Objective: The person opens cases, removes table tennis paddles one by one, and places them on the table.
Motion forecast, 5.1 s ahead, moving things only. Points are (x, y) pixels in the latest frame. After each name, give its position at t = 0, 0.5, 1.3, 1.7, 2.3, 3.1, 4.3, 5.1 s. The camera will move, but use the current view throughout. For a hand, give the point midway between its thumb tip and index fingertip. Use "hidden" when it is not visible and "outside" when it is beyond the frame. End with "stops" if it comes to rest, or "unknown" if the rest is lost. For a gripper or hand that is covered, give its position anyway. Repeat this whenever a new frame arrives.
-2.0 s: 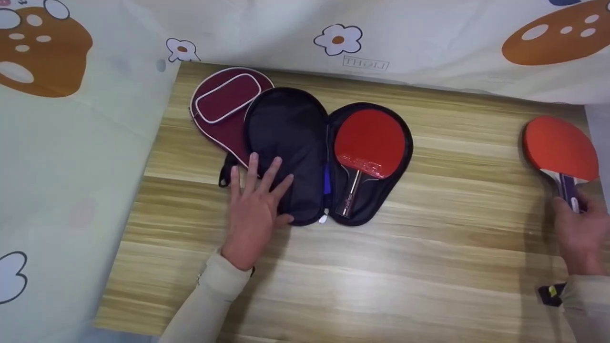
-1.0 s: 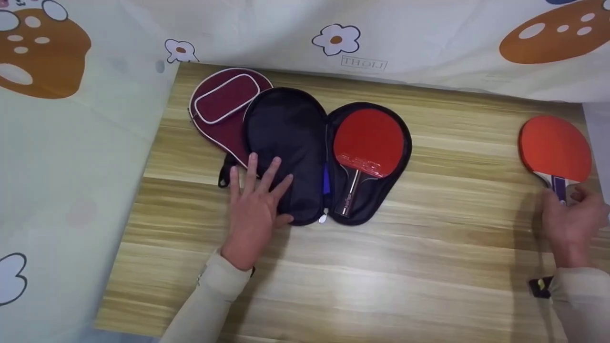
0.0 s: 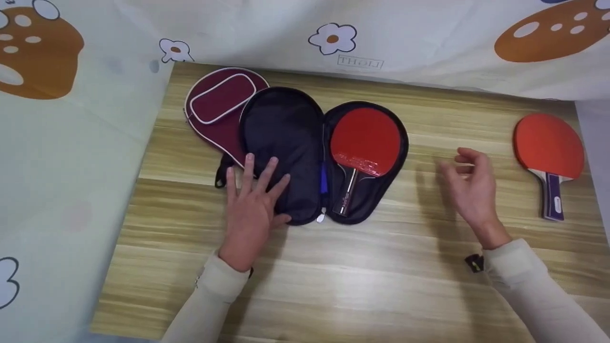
red paddle with dark brown handle: (362, 152) (362, 152) (362, 152) (362, 152) (363, 152) (367, 150) (382, 148) (387, 149)
right hand: (448, 159) (398, 173) (353, 193) (343, 194) (334, 198) (345, 204) (383, 187) (400, 185)

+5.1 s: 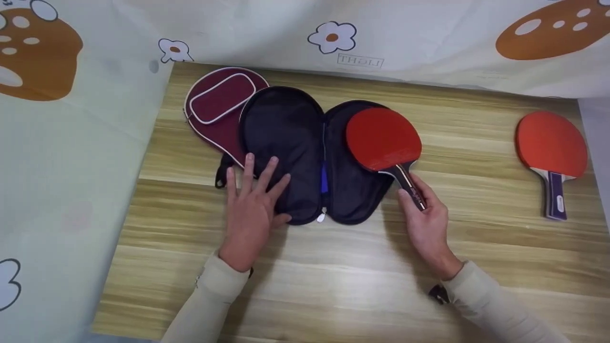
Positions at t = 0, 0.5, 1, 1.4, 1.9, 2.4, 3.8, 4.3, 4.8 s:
red paddle with dark brown handle: (388, 149) (405, 140) (446, 132) (497, 137) (526, 147) (526, 150) (516, 154) stops
right hand: (401, 184) (417, 181) (453, 173) (497, 176) (521, 180) (520, 183) (506, 189) (447, 154) (396, 156)

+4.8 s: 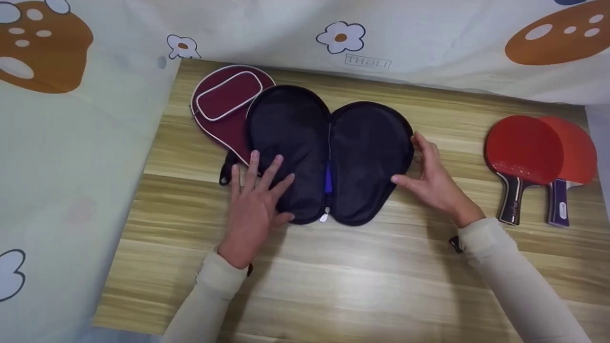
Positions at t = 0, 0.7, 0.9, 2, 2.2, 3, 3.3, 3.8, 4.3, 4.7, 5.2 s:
blue paddle case with black lining: (329, 157) (330, 157) (330, 157) (355, 155) (362, 152) (364, 162) (363, 162) (358, 167) stops
left hand: (289, 199) (272, 165) (262, 160) (338, 195) (357, 201) (368, 212) (361, 202) (277, 139) (272, 134) stops
right hand: (401, 158) (401, 160) (405, 157) (416, 147) (421, 143) (404, 153) (400, 158) (399, 158) (400, 158) (391, 143) (318, 124)

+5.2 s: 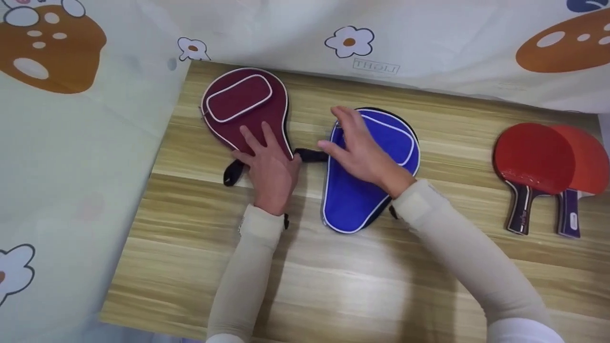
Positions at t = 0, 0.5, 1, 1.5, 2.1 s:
maroon paddle case: (250, 120) (267, 136) (280, 151) stops
left hand: (277, 141) (288, 168) (300, 188) stops
right hand: (324, 128) (315, 123) (303, 121) (293, 118) (288, 119)

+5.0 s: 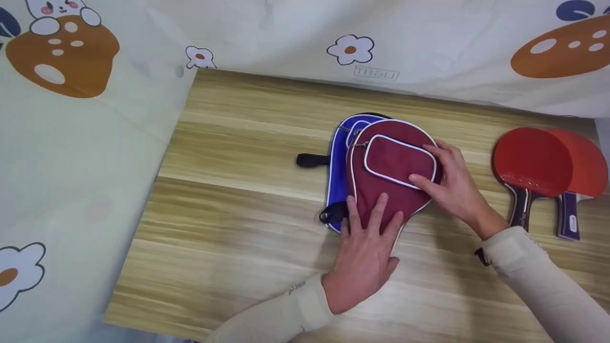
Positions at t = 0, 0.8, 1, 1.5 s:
left hand: (396, 239) (381, 230) stops
right hand: (414, 165) (398, 137) (379, 120) (352, 129)

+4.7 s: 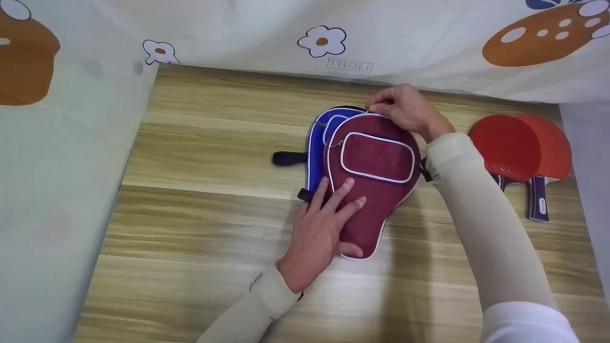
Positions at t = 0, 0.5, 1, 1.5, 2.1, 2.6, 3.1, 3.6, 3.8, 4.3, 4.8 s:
right hand: (365, 111) (374, 112) (381, 113) (403, 125) (426, 156) (417, 197) (391, 225) (372, 261) (365, 268) (348, 273) (357, 265)

